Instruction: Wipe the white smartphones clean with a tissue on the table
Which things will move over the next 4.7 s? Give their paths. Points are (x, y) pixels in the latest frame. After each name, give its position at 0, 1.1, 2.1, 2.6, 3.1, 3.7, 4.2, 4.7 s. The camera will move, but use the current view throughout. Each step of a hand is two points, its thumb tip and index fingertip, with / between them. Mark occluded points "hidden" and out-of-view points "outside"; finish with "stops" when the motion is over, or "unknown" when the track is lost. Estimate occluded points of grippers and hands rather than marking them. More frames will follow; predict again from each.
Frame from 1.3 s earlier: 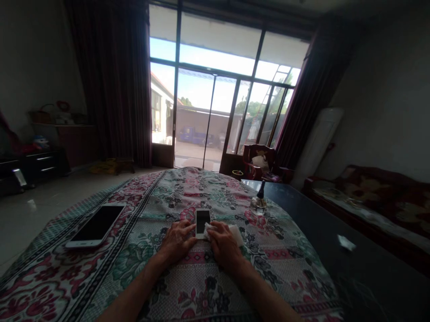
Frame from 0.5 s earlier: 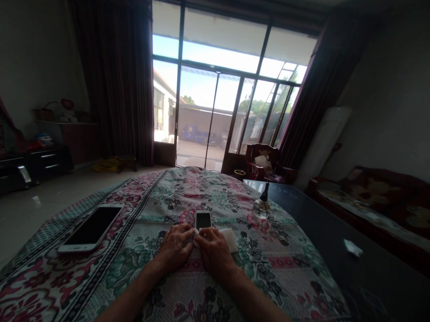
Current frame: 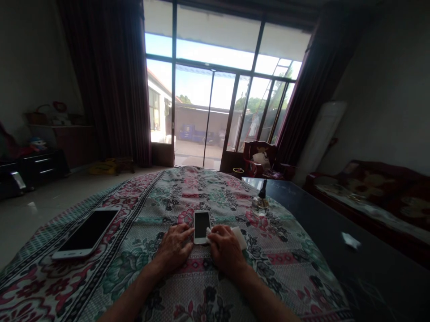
crumpled white tissue: (209, 233) (201, 230) (218, 225) (205, 227) (197, 213) stops
right hand: (215, 242)/(207, 240) (206, 241)/(199, 238) (219, 226)/(212, 226) (206, 228)/(202, 232) (199, 214)/(196, 218) stops

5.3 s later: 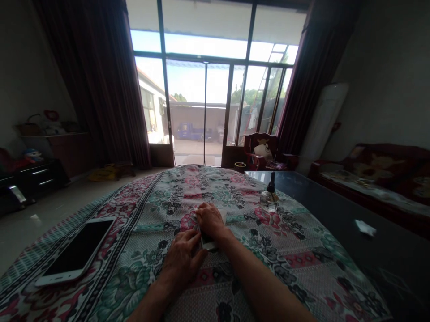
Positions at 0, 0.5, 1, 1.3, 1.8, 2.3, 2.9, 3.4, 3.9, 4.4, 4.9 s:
small white smartphone: (205, 236) (207, 230) (208, 230) (208, 229) (207, 230) (207, 230) (206, 231) (205, 231) (207, 225) (208, 228) (207, 229)
crumpled white tissue: (195, 215) (209, 211) (213, 233) (209, 238) (214, 235) (214, 230) (204, 218) (198, 215) (199, 238) (209, 242) (215, 235)
left hand: (204, 249)/(206, 234) (204, 249)/(207, 234) (203, 249)/(206, 235) (199, 249)/(205, 235) (196, 247)/(203, 234) (204, 248)/(202, 233) (203, 248)/(203, 234) (202, 246)/(196, 228) (201, 247)/(195, 226) (201, 252)/(201, 229) (203, 249)/(200, 231)
right hand: (197, 213)/(196, 218) (210, 214)/(206, 218) (217, 238)/(211, 243) (213, 247)/(209, 252) (219, 241)/(212, 243) (221, 239)/(215, 235) (208, 220)/(203, 224) (203, 217)/(196, 219) (208, 244)/(197, 242) (218, 249)/(205, 248) (224, 245)/(212, 236)

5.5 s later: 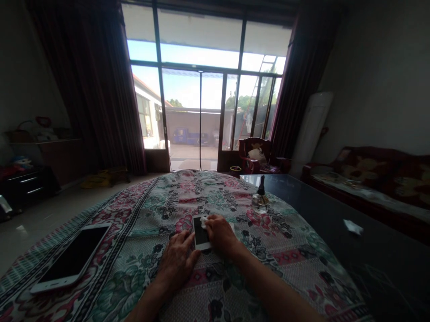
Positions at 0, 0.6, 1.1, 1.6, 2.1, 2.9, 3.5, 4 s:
crumpled white tissue: (204, 221) (199, 214) (192, 216) (200, 212) (206, 221) (209, 238) (204, 240) (194, 243)
left hand: (196, 249)/(195, 233) (196, 247)/(197, 234) (197, 248)/(197, 234) (196, 248)/(197, 234) (196, 248)/(197, 234) (195, 250)/(196, 235) (194, 250)/(196, 238) (187, 251)/(191, 236)
right hand: (207, 224)/(203, 229) (202, 216)/(198, 219) (194, 217)/(192, 222) (204, 214)/(200, 217) (209, 223)/(206, 227) (213, 244)/(206, 244) (209, 250)/(201, 250) (200, 250)/(193, 250)

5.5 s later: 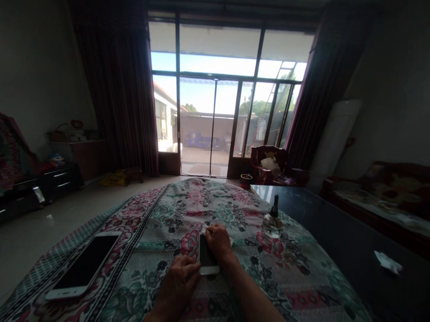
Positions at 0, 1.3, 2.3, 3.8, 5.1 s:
crumpled white tissue: (205, 229) (214, 237) (214, 236) (210, 247) (198, 252)
left hand: (199, 271)/(205, 271) (199, 272)/(203, 266) (199, 272)/(203, 265) (199, 270)/(201, 257) (194, 272)/(195, 248)
right hand: (208, 230)/(205, 234) (218, 239)/(215, 242) (217, 238)/(215, 243) (212, 251)/(210, 258) (204, 263)/(198, 265)

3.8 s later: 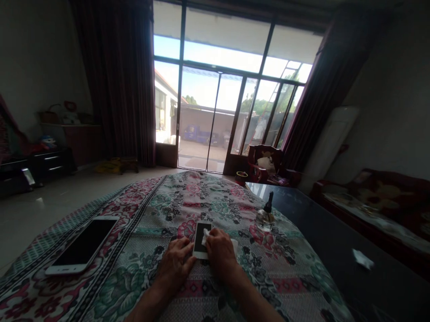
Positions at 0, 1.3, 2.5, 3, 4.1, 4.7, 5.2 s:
crumpled white tissue: (206, 236) (195, 239) (211, 244) (208, 240) (209, 230) (210, 242) (204, 219)
left hand: (194, 256)/(197, 244) (190, 257)/(191, 236) (188, 258)/(196, 244) stops
right hand: (208, 239)/(206, 246) (200, 249)/(194, 251) (217, 253)/(211, 253) (211, 248)/(206, 250) (210, 233)/(208, 238) (212, 247)/(210, 254) (205, 220)/(203, 225)

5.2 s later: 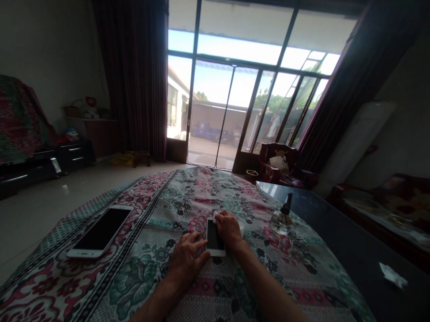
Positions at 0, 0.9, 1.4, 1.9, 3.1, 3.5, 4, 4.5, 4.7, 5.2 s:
crumpled white tissue: (216, 216) (204, 233) (212, 245) (220, 234) (219, 217) (221, 219) (221, 225) (224, 238) (225, 245) (222, 248)
left hand: (208, 251)/(207, 240) (204, 251)/(202, 231) (202, 254)/(202, 232) (205, 255)/(208, 240) (207, 253)/(208, 241) (206, 253)/(207, 241) (206, 252)/(206, 241) (206, 252)/(206, 241) (205, 252)/(206, 241) (206, 254)/(207, 245)
right hand: (217, 218)/(215, 222) (209, 241)/(202, 242) (219, 255)/(210, 257) (225, 243)/(217, 238) (221, 219)/(217, 223) (223, 219)/(221, 222) (224, 224)/(222, 226) (225, 240)/(223, 239) (226, 248)/(223, 248) (224, 250)/(220, 248)

